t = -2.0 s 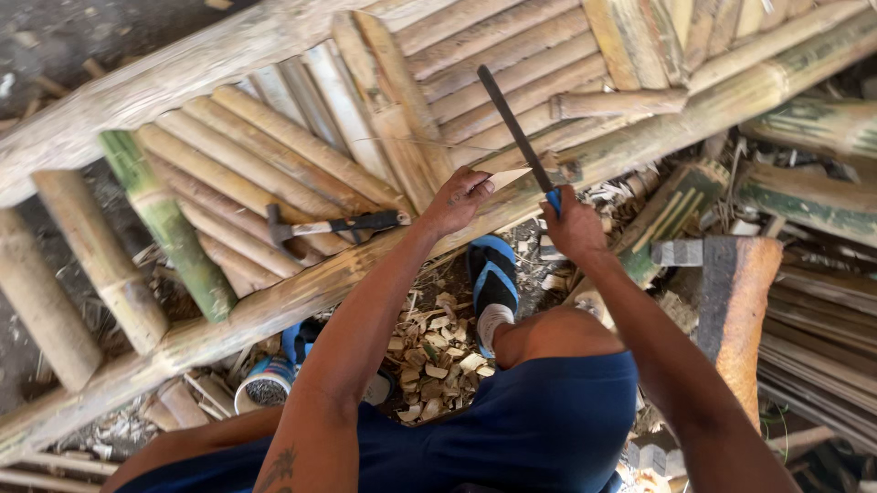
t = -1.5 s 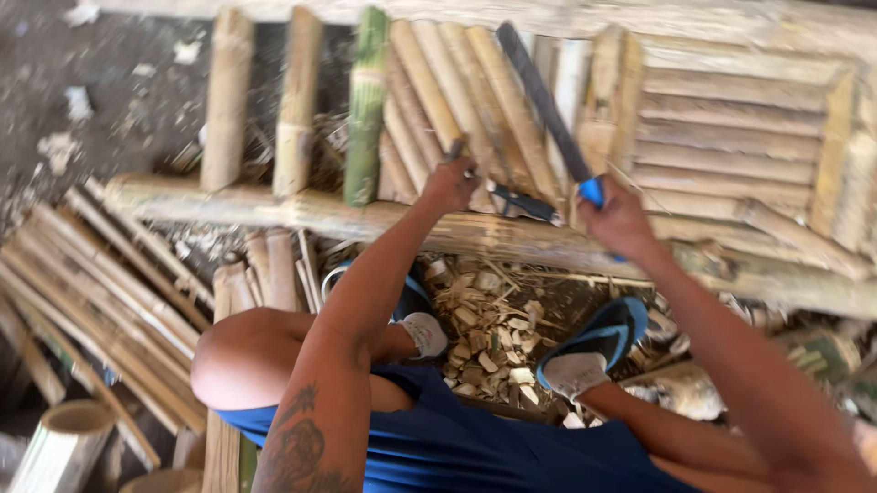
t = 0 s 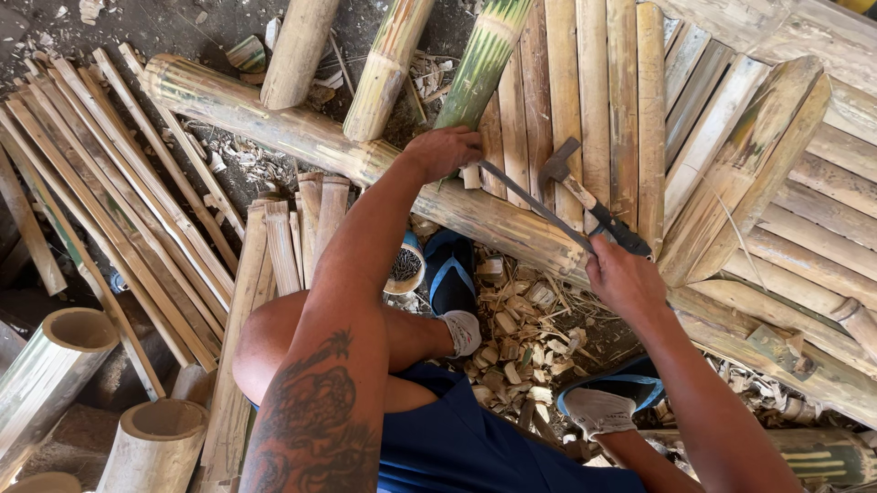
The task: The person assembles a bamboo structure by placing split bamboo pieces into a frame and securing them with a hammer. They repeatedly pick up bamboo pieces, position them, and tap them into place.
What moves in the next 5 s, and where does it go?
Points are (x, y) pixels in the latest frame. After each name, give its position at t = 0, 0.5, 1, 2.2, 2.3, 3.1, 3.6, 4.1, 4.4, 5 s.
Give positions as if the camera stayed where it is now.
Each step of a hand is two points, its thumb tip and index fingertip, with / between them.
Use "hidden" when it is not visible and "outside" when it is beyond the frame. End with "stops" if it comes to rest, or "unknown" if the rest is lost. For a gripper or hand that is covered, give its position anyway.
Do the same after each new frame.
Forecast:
machete with blue handle: (555, 222) (557, 228) (675, 217) (812, 336) (810, 336) (813, 294) (826, 320) stops
small bamboo wedge piece: (470, 174) (473, 175) (481, 180) (766, 338) (767, 340) (736, 273) (752, 289) stops
short split bamboo slat: (492, 144) (492, 144) (492, 144) (492, 144) (492, 144) (492, 144) (492, 144) (509, 164) (509, 162) (495, 157)
left hand: (461, 161)/(484, 160) (464, 162)/(486, 163) (480, 174)/(493, 168) (766, 347)/(767, 339) (767, 346)/(767, 337) (705, 286)/(741, 268) (507, 133)/(524, 123) (498, 155)/(519, 123) (495, 155)/(517, 120) (484, 144)/(509, 109)
right hand: (593, 259)/(600, 257) (591, 259)/(596, 253) (684, 291)/(700, 281) (771, 392)/(788, 396) (768, 390)/(786, 394) (769, 356)/(839, 350) (573, 216)/(588, 189) (512, 200)/(523, 182) (510, 202)/(520, 180) (539, 203)/(540, 183)

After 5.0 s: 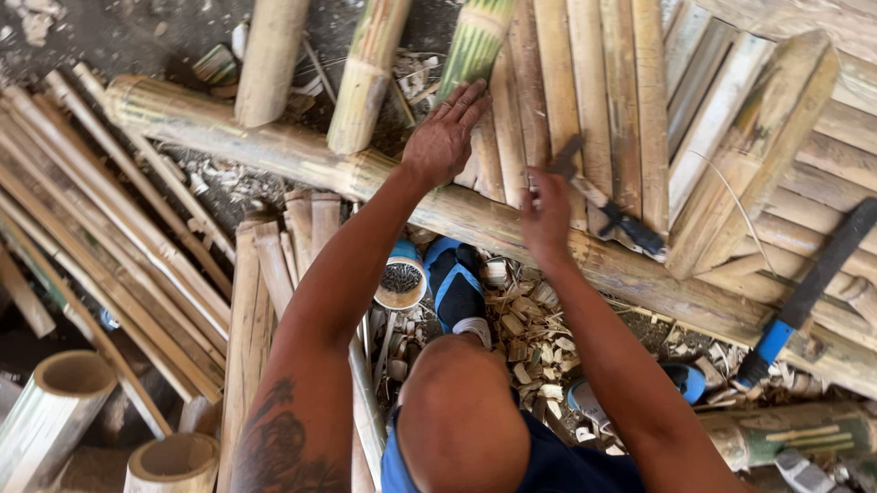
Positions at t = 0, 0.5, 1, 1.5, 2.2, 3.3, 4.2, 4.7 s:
claw hammer: (606, 205) (539, 228) (540, 245) (556, 244) (545, 231) (525, 228) (520, 243) (488, 254)
left hand: (463, 137)/(486, 98) (400, 295)/(400, 294) (398, 294)/(399, 289) (488, 180)/(485, 171) (489, 202)/(490, 189) (471, 185)/(493, 158) (470, 180)/(489, 163) (402, 286)/(401, 286)
right hand: (524, 194)/(523, 173) (541, 241)/(550, 227) (531, 239)/(531, 236) (552, 257)/(555, 233) (542, 259)/(548, 209) (528, 256)/(531, 201) (531, 258)/(533, 214) (494, 271)/(482, 227)

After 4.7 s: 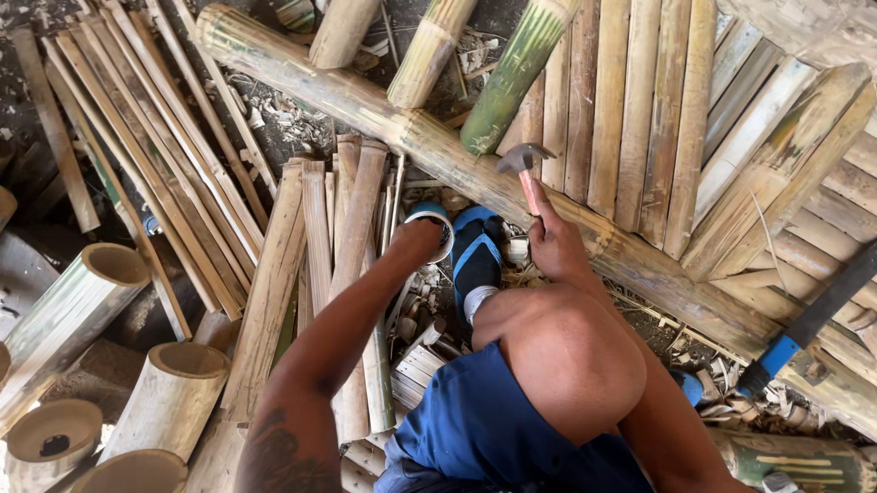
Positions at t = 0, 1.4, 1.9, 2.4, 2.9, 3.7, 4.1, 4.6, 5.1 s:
claw hammer: (534, 205) (577, 139) (566, 136) (572, 154) (575, 127) (630, 173) (624, 179) stops
small bamboo wedge piece: (745, 281) (745, 281) (745, 281) (745, 281) (745, 281) (745, 281) (733, 282) (574, 179) (511, 158)
left hand: (438, 237)/(435, 238) (539, 81)/(539, 74) (541, 78)/(539, 73) (544, 107)/(530, 29) (548, 103)/(533, 25) (641, 126)/(670, 94) (731, 258)/(747, 252) (614, 159)/(619, 152) (519, 135)/(529, 134)
right hand: (537, 223)/(536, 177) (574, 140)/(599, 100) (559, 140)/(585, 98) (558, 141)/(594, 109) (560, 117)/(592, 76) (675, 186)/(695, 163) (792, 300)/(793, 275) (595, 194)/(606, 182) (520, 159)/(527, 148)

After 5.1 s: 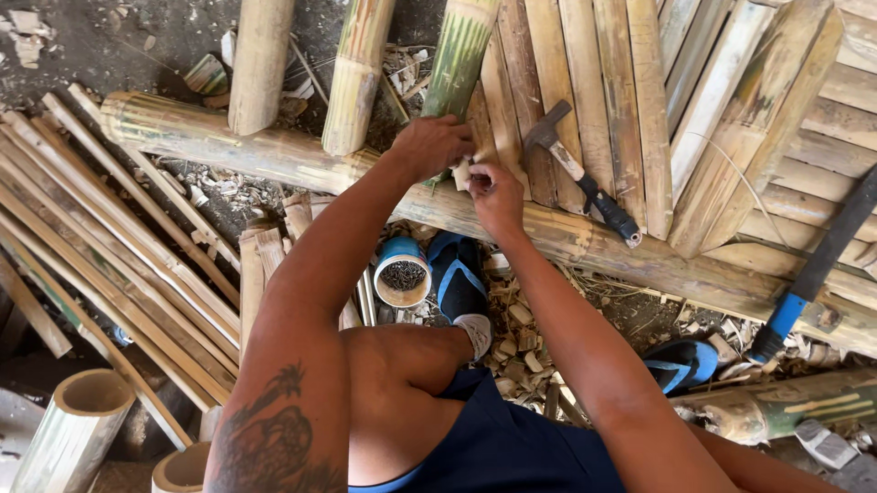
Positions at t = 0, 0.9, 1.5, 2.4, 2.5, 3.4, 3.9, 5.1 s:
machete with blue handle: (822, 263) (860, 284) (854, 286) (867, 289) (860, 292) outside outside outside
small bamboo wedge piece: (463, 174) (725, 268) (739, 289) (733, 284) (733, 285) (805, 304) (765, 292) (757, 294)
left hand: (458, 162)/(468, 157) (740, 289)/(763, 278) (779, 311)/(773, 304) (752, 312)/(759, 300) (754, 311)/(760, 300) (847, 340)/(843, 316) (796, 321)/(791, 308) (769, 319)/(764, 310)
right hand: (467, 184)/(471, 171) (809, 344)/(844, 343) (818, 361)/(849, 359) (816, 359)/(837, 359) (814, 358)/(836, 359) (857, 373)/(860, 371) (846, 372)/outside (853, 381)/outside

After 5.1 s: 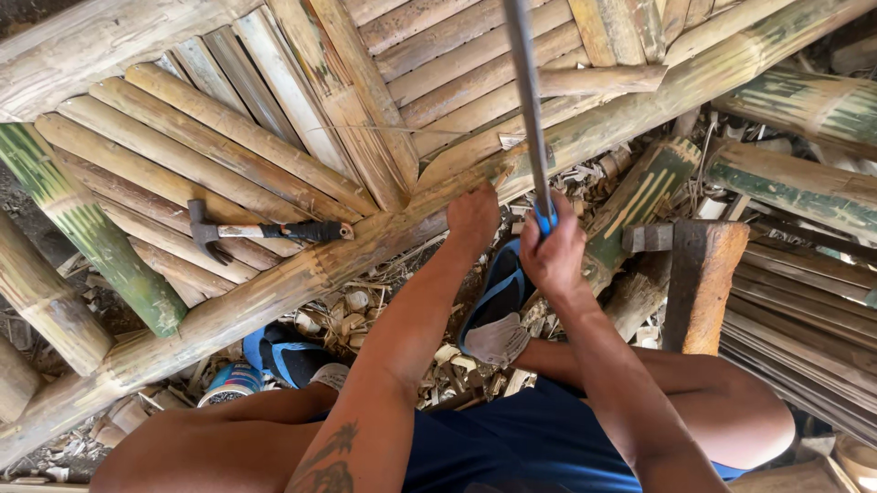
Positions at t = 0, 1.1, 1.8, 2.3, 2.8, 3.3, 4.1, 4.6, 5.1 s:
machete with blue handle: (530, 110) (458, 112) stops
claw hammer: (262, 231) (262, 231) (262, 231) (262, 231) (275, 247) (232, 319) (196, 348) (197, 348) (205, 345)
small bamboo wedge piece: (499, 175) (286, 238) (191, 300) (187, 306) (187, 306) (187, 306) hidden hidden hidden
left hand: (486, 203)/(484, 198) (245, 254)/(251, 241) (133, 316)/(131, 305) (171, 399)/(174, 394) (229, 440)/(234, 434) (183, 460)/(189, 450) (144, 351)/(134, 338) (143, 353)/(137, 341) (145, 353)/(141, 345)
right hand: (531, 215)/(546, 200) (281, 258)/(266, 242) (162, 321)/(150, 315) (182, 309)/(162, 303) (266, 277)/(253, 258) (203, 353)/(216, 346) (185, 380)/(129, 362) (190, 382)/(136, 368) (200, 379)/(152, 361)

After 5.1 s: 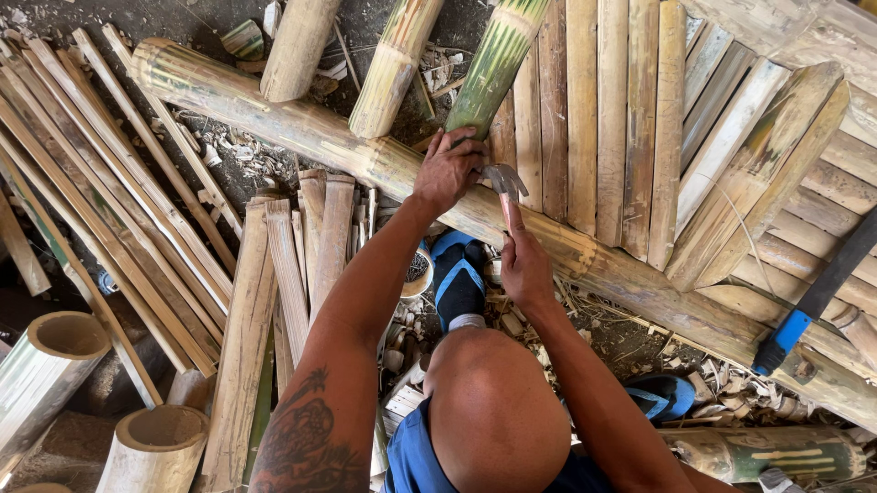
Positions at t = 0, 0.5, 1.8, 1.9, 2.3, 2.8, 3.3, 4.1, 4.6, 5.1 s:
claw hammer: (513, 219) (519, 220) (521, 214) (532, 217) (522, 221) (533, 221) (516, 221) (519, 222) (575, 190) (627, 245)
left hand: (480, 178)/(483, 169) (481, 181)/(483, 175) (484, 178)/(486, 167) (484, 178)/(485, 169) (485, 181)/(486, 172) (473, 176)/(487, 165) (469, 167)/(492, 141) (472, 170)/(491, 142) (483, 160)/(502, 123) (693, 240)/(710, 238)
right hand: (509, 243)/(518, 202) (512, 242)/(523, 200) (514, 238)/(529, 196) (515, 236)/(536, 198) (512, 244)/(527, 202) (520, 243)/(540, 208) (508, 240)/(523, 202) (507, 243)/(523, 203) (568, 217)/(582, 182) (730, 301)/(744, 280)

